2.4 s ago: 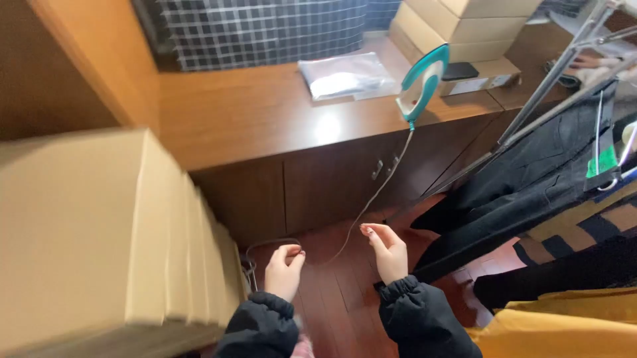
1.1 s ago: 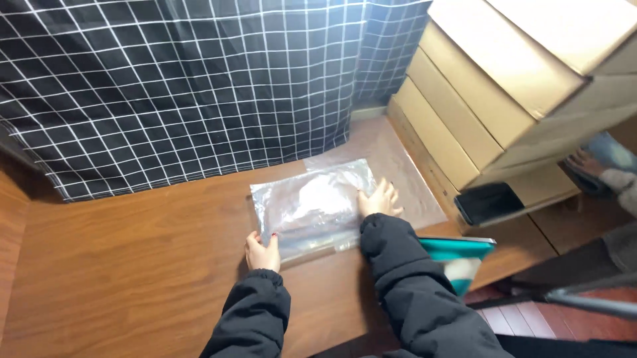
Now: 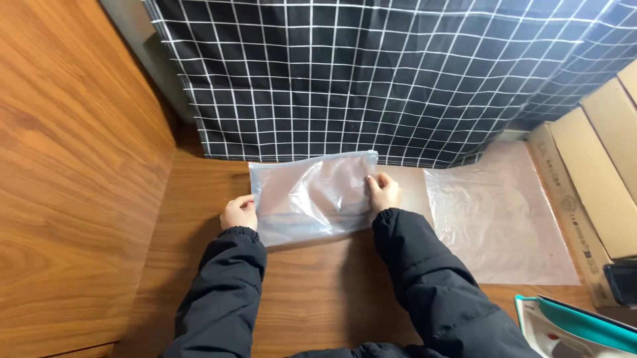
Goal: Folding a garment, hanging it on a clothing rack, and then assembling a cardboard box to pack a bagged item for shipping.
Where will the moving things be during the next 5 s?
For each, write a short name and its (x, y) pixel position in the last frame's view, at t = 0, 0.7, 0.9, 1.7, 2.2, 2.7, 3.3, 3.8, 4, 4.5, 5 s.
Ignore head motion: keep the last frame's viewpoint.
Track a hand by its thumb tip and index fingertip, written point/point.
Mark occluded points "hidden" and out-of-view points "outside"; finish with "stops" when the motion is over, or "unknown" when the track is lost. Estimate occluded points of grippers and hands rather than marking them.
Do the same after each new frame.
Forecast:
clear plastic zipper bag: (313, 199) (314, 212) (298, 256) (308, 248) (291, 221) (309, 218) (328, 233) (328, 220) (327, 189) (367, 214) (372, 212)
folded brown garment: (313, 187) (309, 194) (309, 194) (305, 193) (255, 213) (252, 210) stops
left hand: (251, 205)/(252, 201) (259, 213)/(259, 208) (259, 283)/(266, 280) (271, 224)/(258, 231) (283, 286)/(280, 298) (281, 242)/(267, 219) (365, 311)/(357, 278) (375, 230)/(370, 221) (378, 186)/(376, 182) (400, 173)/(397, 176) (401, 180)/(398, 179)
right hand: (368, 178)/(372, 184) (380, 205)/(390, 198) (406, 267)/(409, 257) (355, 203)/(363, 192) (303, 187)/(302, 159) (387, 257)/(395, 234) (397, 278)/(396, 278) (398, 202)/(397, 205) (401, 181)/(399, 185) stops

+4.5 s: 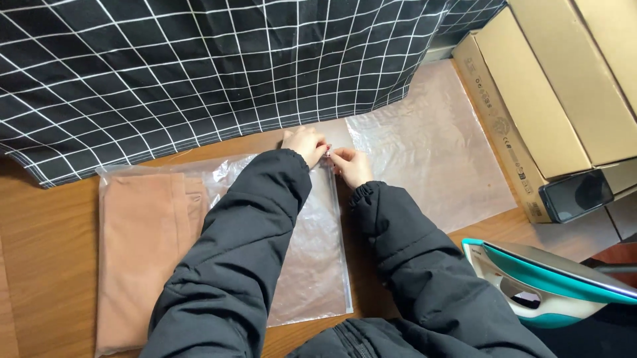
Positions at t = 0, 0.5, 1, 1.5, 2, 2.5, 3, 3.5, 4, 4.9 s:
clear plastic zipper bag: (289, 249) (292, 246) (282, 247) (279, 236) (226, 239) (225, 244) (228, 252) (229, 255) (233, 258) (237, 259)
left hand: (326, 145)/(323, 148) (329, 152)/(325, 152) (313, 134)/(307, 134) (289, 125)/(284, 134) (351, 241)/(330, 251) (333, 255)/(329, 261) (327, 268)/(324, 278) (331, 276)/(327, 285) (332, 283)/(328, 285) (236, 290)/(231, 295)
right hand: (329, 154)/(327, 156) (329, 160)/(326, 159) (332, 209)/(334, 213) (360, 287)/(363, 294) (350, 291)/(352, 293) (348, 294)/(351, 297) (351, 298)/(352, 305) (355, 289)/(354, 291) (320, 250)/(313, 242) (199, 228)/(208, 209)

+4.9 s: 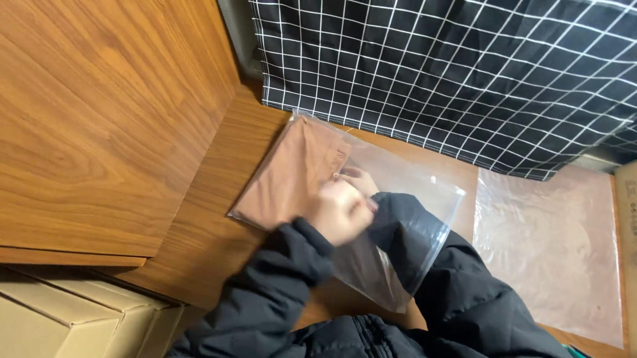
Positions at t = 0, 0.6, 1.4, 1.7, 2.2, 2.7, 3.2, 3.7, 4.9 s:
clear plastic zipper bag: (353, 204) (355, 203) (349, 206) (352, 203) (343, 204) (336, 205) stops
folded brown garment: (291, 174) (306, 172) (311, 177) (349, 193) (421, 244) (427, 248) (482, 278) (483, 269) (500, 267)
left hand: (369, 204)/(361, 206) (272, 152)/(265, 157) (262, 153)/(262, 159) (263, 156)/(263, 160) (275, 157)/(260, 144) (312, 200)/(295, 174) (307, 194)/(293, 170) (284, 207)/(264, 184) (273, 213)/(250, 193)
right hand: (332, 174)/(340, 169) (317, 161)/(329, 165) (323, 162)/(333, 171) (374, 189)/(379, 191) (453, 241)/(467, 240) (458, 241)/(473, 245) (508, 268)/(519, 266) (530, 236)/(581, 235) (305, 144)/(314, 122)

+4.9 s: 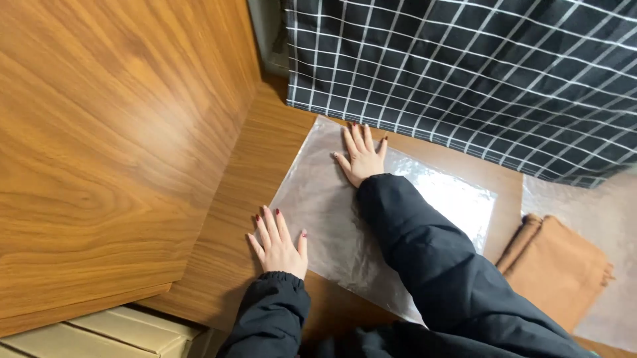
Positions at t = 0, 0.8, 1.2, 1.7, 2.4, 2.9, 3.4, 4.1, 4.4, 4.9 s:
clear plastic zipper bag: (363, 219) (363, 219) (363, 219) (366, 218) (430, 243) outside outside (615, 280) (624, 262) (626, 262)
left hand: (305, 233)/(278, 212) (305, 235)/(278, 213) (302, 238)/(275, 217) (265, 215)/(255, 216) (306, 221)/(306, 230) (553, 168)/(555, 169) (578, 157)/(571, 135) (525, 196)/(512, 194) (531, 178)/(530, 179) (548, 190)/(527, 192)
right hand: (335, 155)/(344, 129) (331, 250)/(340, 217) (431, 255)/(452, 232) (456, 253)/(481, 241) (552, 286)/(551, 293) outside outside outside outside outside

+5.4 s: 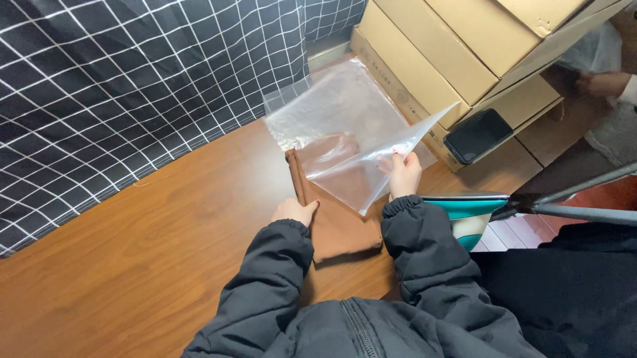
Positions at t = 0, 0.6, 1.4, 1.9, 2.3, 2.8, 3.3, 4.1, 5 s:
clear plastic zipper bag: (348, 134) (342, 147) (340, 155) (341, 146) (336, 141) (332, 137) (335, 134) (351, 131) (351, 131)
folded brown garment: (333, 201) (260, 241) (196, 258) (196, 258) (196, 258) (196, 258) (196, 258) (204, 253) (233, 242)
teal and white iron: (466, 217) (466, 217) (466, 217) (466, 217) (441, 216) (474, 200) (484, 196) (491, 198) (491, 198)
left hand: (320, 203)/(302, 213) (239, 254)/(225, 259) (339, 245)/(323, 212) (344, 225)/(343, 203) (344, 215)/(343, 195) (349, 205)/(347, 186) (366, 207)/(353, 182) (224, 255)/(182, 250) (223, 268)/(200, 243)
right hand: (395, 153)/(394, 152) (379, 170)/(374, 173) (359, 219)/(357, 245) (473, 249)/(509, 228) (440, 229)/(452, 222) (476, 214)/(485, 209) (485, 212)/(498, 202) (312, 209)/(315, 188) (228, 252)/(233, 227)

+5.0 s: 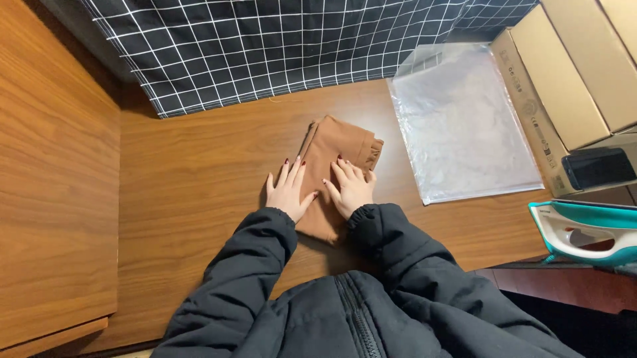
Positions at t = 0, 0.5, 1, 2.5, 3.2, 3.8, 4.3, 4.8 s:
folded brown garment: (333, 174) (328, 183) (355, 160) (310, 152) (287, 165) (290, 169) stops
left hand: (315, 193)/(304, 164) (327, 239)/(308, 201) (311, 180)/(294, 143) (243, 156)/(232, 156) (273, 159)/(259, 147) (223, 185)/(194, 167) (238, 219)/(215, 189) (208, 220)/(206, 197)
right hand: (325, 181)/(333, 163) (345, 144)/(359, 134) (399, 156)/(417, 156) (333, 131)/(335, 123) (304, 163)/(308, 138) (321, 159)/(326, 136) (356, 181)/(359, 148) (374, 189)/(370, 157)

